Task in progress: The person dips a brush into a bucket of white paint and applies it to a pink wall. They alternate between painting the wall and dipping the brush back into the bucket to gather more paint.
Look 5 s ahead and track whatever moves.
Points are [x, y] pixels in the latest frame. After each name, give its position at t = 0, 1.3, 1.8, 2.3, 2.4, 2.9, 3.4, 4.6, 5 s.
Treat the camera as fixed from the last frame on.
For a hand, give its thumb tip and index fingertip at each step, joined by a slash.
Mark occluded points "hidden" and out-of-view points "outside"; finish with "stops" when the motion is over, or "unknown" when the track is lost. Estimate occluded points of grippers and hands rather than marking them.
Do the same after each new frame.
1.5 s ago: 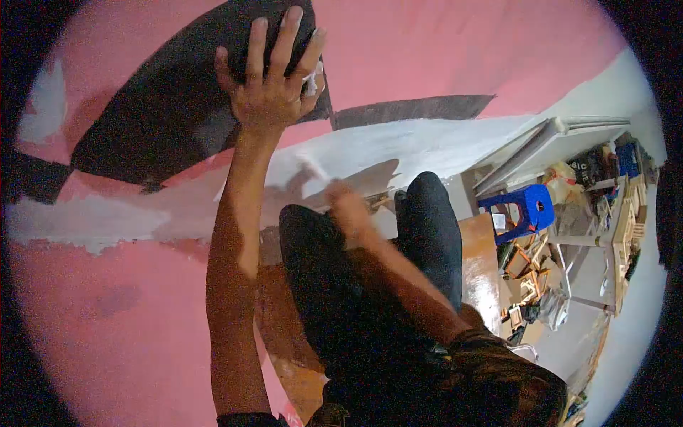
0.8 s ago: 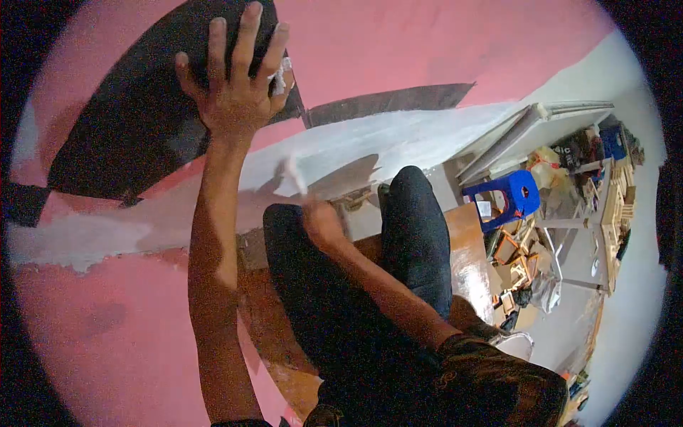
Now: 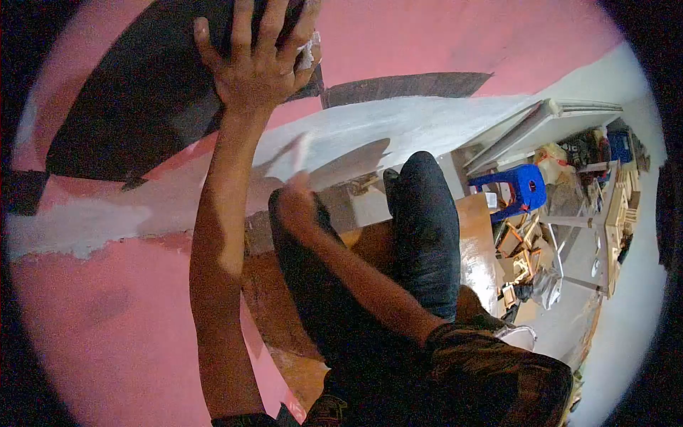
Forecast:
paintbrush coated in white paint: [302, 155] [258, 183] [356, 144] [323, 155] [381, 135] [339, 150] [372, 138] [502, 131] [280, 176]
left hand: [310, 29]/outside [312, 26]/outside [313, 28]/outside [307, 31]/outside [309, 29]/outside [316, 24]/outside [339, 22]/outside [317, 27]/outside [311, 35]/[318, 1]
right hand: [287, 192]/[291, 183] [283, 210]/[284, 198] [340, 174]/[341, 172] [345, 183]/[337, 171] [401, 165]/[397, 158] [321, 177]/[326, 173] [396, 168]/[390, 156] [500, 151]/[492, 151] [297, 204]/[300, 203]

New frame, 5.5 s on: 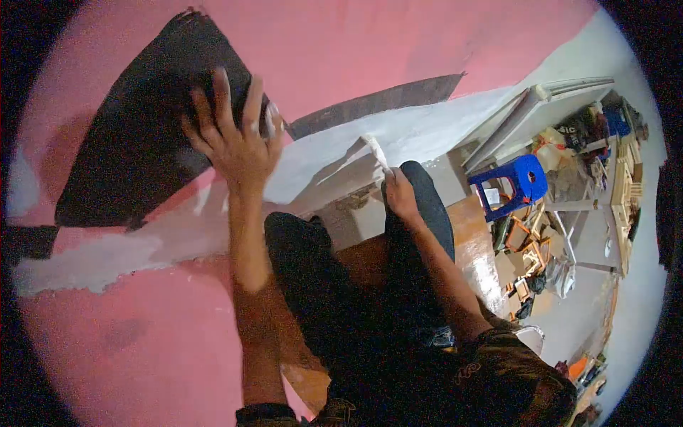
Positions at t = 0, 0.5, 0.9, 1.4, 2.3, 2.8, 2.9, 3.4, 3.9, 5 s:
paintbrush coated in white paint: [378, 153] [302, 191] [326, 173] [358, 190] [540, 379] [498, 347] [496, 344] [493, 344] [497, 353] [508, 376]
small crumpled white rag: [270, 121] [310, 182] [328, 210] [342, 231] [475, 318] [489, 338] [489, 339] [492, 341] hidden hidden
left hand: [270, 103]/[253, 78] [343, 226]/[336, 216] [353, 234]/[348, 224] [347, 231]/[338, 222] [488, 318]/[493, 308] [495, 343]/[499, 333] [494, 345]/[497, 333] [492, 347]/[500, 335] [489, 349]/[496, 332] [489, 346]/[496, 327]
right hand: [388, 172]/[388, 171] [320, 210]/[325, 213] [323, 197]/[330, 193] [400, 196]/[390, 189] [551, 389]/[552, 388] [504, 350]/[510, 350] [501, 347]/[508, 346] [500, 348]/[505, 348] [505, 362]/[507, 364] [515, 387]/[515, 390]

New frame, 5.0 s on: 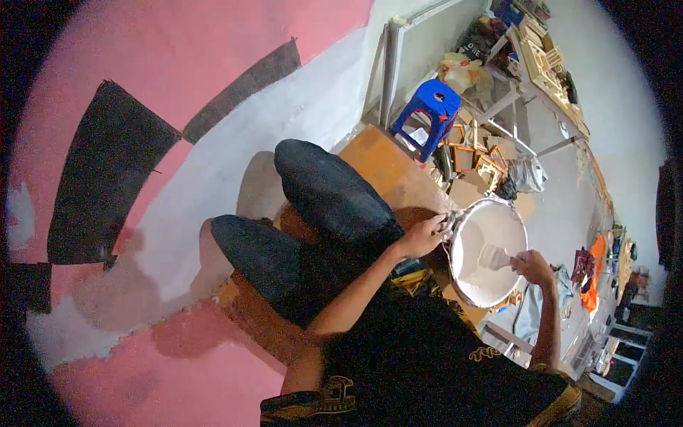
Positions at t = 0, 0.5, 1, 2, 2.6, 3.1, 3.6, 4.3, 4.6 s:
paintbrush coated in white paint: [497, 258] [511, 256] [547, 161] [305, 74] [271, 111] [263, 109] [291, 86] [245, 124] [285, 97]
small crumpled white rag: hidden [418, 199] [354, 178] [247, 16] stops
left hand: [447, 233]/[445, 215] [421, 201]/[421, 179] [360, 169]/[359, 152] [241, 8]/outside [246, 7]/outside stops
right hand: [513, 264]/[517, 269] [529, 269]/[529, 272] [567, 169]/[569, 188] [312, 84]/[307, 91] [279, 120]/[278, 127] [266, 121]/[265, 126] [310, 83]/[306, 92] [260, 129]/[263, 136] [300, 101]/[300, 103]

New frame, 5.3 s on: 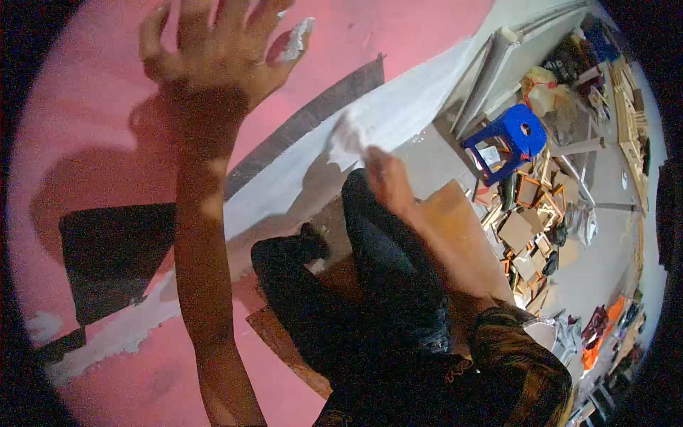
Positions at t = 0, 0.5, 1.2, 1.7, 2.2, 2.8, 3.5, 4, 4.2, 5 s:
paintbrush coated in white paint: [353, 136] [431, 82] [318, 169] [422, 93] [340, 158] [335, 159] [447, 110] [319, 190] [267, 226] [291, 182]
small crumpled white rag: [297, 41] [295, 44] [289, 41] [285, 38] [278, 36] [266, 47] [273, 46] [303, 175] [310, 199] [322, 244]
left hand: [281, 25]/outside [283, 22]/outside [282, 16]/outside [283, 0]/outside [277, 6]/outside [265, 19]/outside [267, 20]/outside [283, 154]/[273, 125] [259, 265]/[238, 261] [325, 245]/[323, 237]
right hand: [369, 158]/[369, 154] [449, 93]/[441, 97] [332, 187]/[336, 180] [424, 114]/[426, 117] [371, 176]/[368, 171] [330, 190]/[331, 183] [441, 126]/[444, 130] [289, 224]/[296, 210] [286, 249]/[291, 237] [302, 210]/[310, 208]

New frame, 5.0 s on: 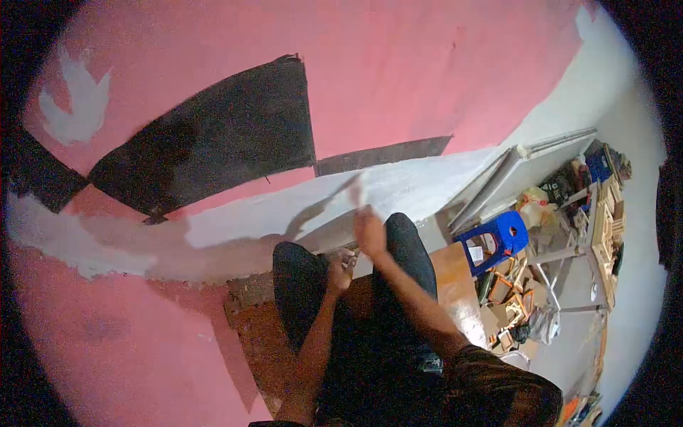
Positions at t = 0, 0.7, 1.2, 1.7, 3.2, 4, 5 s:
paintbrush coated in white paint: [359, 194] [459, 178] [243, 253] [474, 178] [254, 259] [349, 232] [389, 196]
right hand: [358, 218]/[362, 220] [454, 192]/[453, 198] [272, 262]/[270, 263] [470, 185]/[465, 188] [274, 275]/[273, 275] [359, 248]/[360, 260] [386, 207]/[378, 209]

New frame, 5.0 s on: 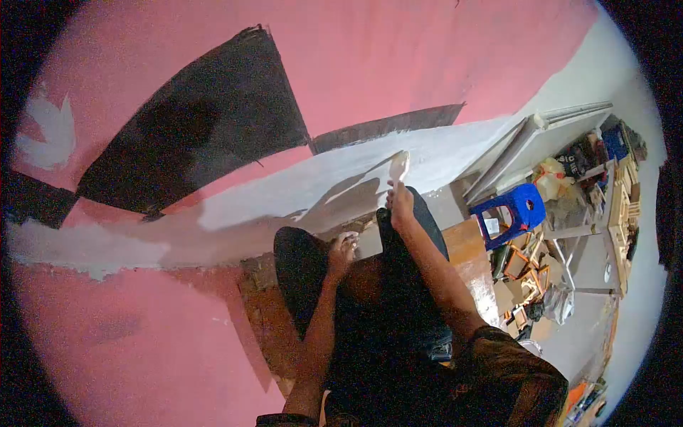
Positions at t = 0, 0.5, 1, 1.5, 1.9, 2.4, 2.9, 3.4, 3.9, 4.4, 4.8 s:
paintbrush coated in white paint: [398, 170] [326, 207] [400, 169] [384, 170] [315, 205] [340, 187] [360, 165] [360, 156] [360, 159] [374, 155] [380, 153]
left hand: [355, 242]/[353, 234] [363, 249]/[356, 239] [361, 249]/[360, 240] [366, 247]/[362, 238] [360, 253]/[354, 248] [365, 246]/[363, 239] stops
right hand: [395, 182]/[386, 184] [340, 218]/[343, 214] [403, 184]/[397, 185] [377, 188]/[371, 191] [330, 217]/[334, 229] [355, 198]/[356, 213] [364, 183]/[358, 194] [359, 170]/[357, 183] [362, 177]/[362, 192] [376, 170]/[374, 185] [383, 165]/[382, 182]

